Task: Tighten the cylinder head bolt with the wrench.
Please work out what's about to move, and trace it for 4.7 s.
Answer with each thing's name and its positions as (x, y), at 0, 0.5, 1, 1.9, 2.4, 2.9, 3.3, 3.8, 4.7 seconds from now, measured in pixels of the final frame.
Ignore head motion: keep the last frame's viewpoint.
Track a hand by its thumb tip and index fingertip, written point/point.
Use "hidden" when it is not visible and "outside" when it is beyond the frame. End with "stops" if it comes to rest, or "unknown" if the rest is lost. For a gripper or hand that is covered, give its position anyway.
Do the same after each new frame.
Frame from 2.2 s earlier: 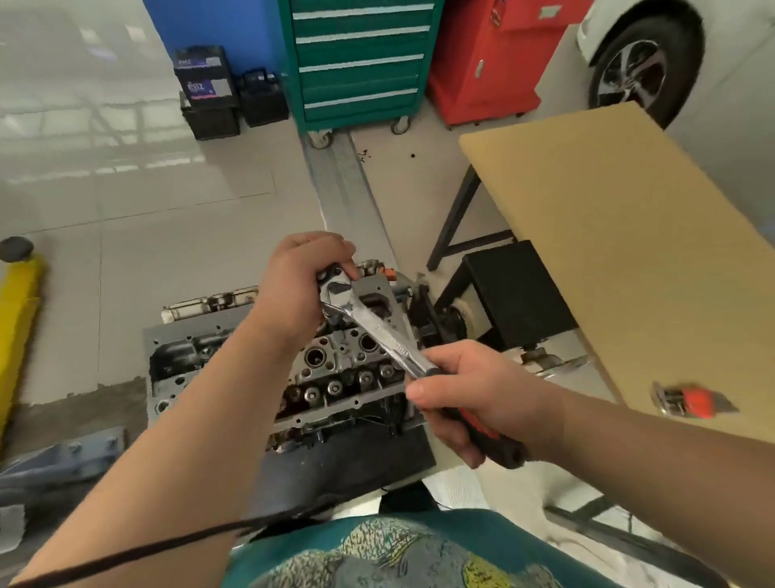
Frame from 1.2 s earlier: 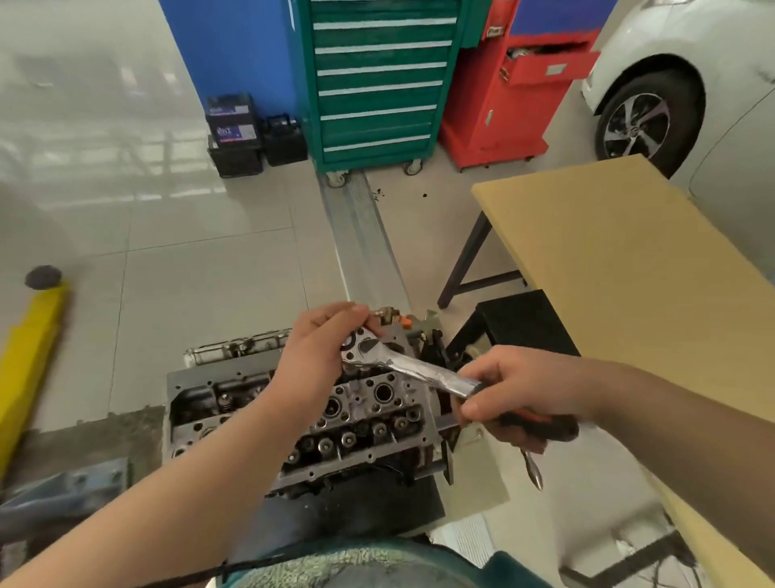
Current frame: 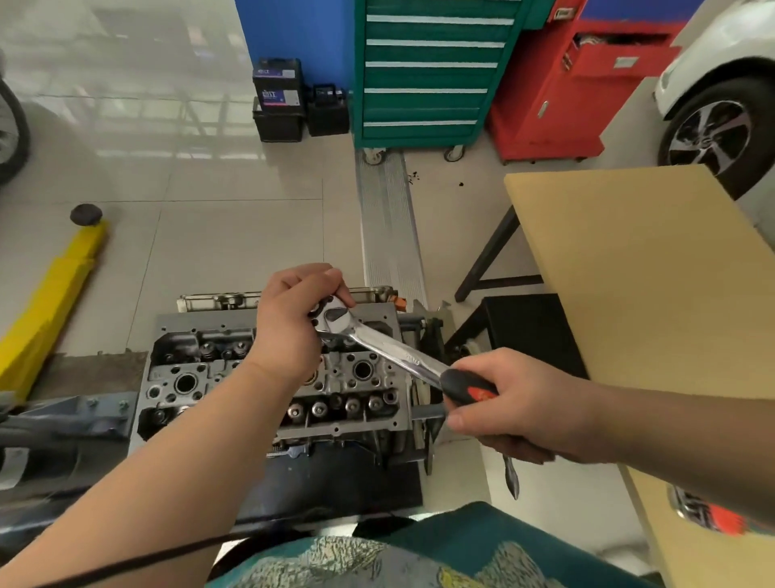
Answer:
ratchet wrench with black and orange handle: (434, 372) (448, 301) (513, 325) (524, 340) (489, 414) (407, 429) (477, 388) (501, 280) (524, 319)
chrome extension bar with bit socket: hidden (330, 303) hidden hidden hidden (370, 340) hidden hidden hidden
left hand: (338, 274)/(353, 301) (334, 222)/(354, 249) (414, 257)/(424, 277) (421, 264)/(434, 282) (440, 300)/(433, 321) (420, 309)/(410, 323) (422, 279)/(423, 309) (400, 263)/(418, 288) (414, 282)/(440, 299)
right hand: (445, 424)/(449, 416) (475, 339)/(466, 323) (537, 361)/(522, 344) (544, 374)/(525, 364) (482, 460)/(495, 466) (384, 470)/(385, 490) (476, 433)/(495, 439) (522, 292)/(517, 284) (552, 345)/(559, 345)

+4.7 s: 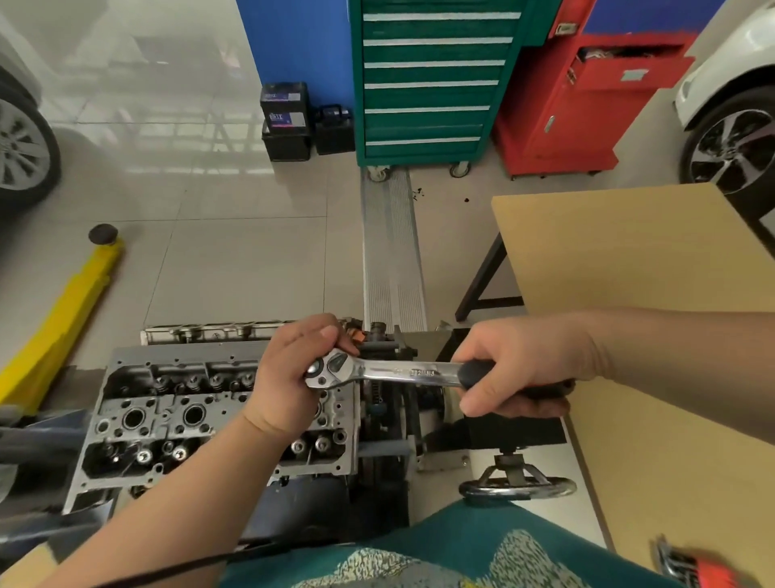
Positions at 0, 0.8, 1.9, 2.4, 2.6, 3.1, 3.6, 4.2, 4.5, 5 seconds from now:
ratchet wrench with black and orange handle: (441, 373) (432, 404) (395, 391) (415, 296) (456, 317) (438, 367) (413, 458) (398, 416) (386, 375) (286, 329)
left hand: (336, 329)/(356, 349) (414, 379)/(380, 371) (371, 380)/(355, 362) (394, 303)/(362, 312) (419, 303)/(384, 321) (390, 338)/(364, 337) (383, 431)/(380, 394) (352, 383)/(351, 377) (342, 313)/(353, 332) (308, 312)/(318, 267)
right hand: (463, 405)/(476, 404) (417, 399)/(484, 384) (396, 394)/(466, 368) (405, 308)/(458, 296) (435, 325)/(491, 323) (404, 360)/(483, 362) (390, 444)/(480, 455) (413, 406)/(456, 375) (314, 363)/(364, 336) (264, 247)/(329, 255)

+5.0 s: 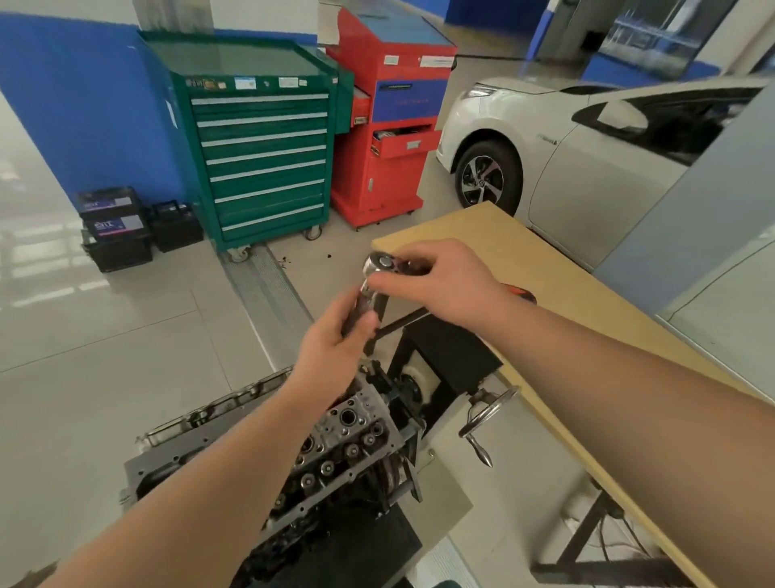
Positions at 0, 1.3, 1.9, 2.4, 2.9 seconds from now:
ratchet wrench with black and orange handle: (451, 279) (706, 495) stops
chrome extension bar with bit socket: (358, 313) (567, 441) (672, 436) (709, 467) (752, 488)
left hand: (377, 317)/(380, 283) (564, 422)/(560, 418) (669, 402)/(659, 404) (707, 477)/(711, 457) (746, 481)/(730, 473)
right hand: (370, 271)/(383, 274) (660, 474)/(625, 443) (678, 431)/(660, 437) (705, 461)/(711, 471) outside/(773, 505)

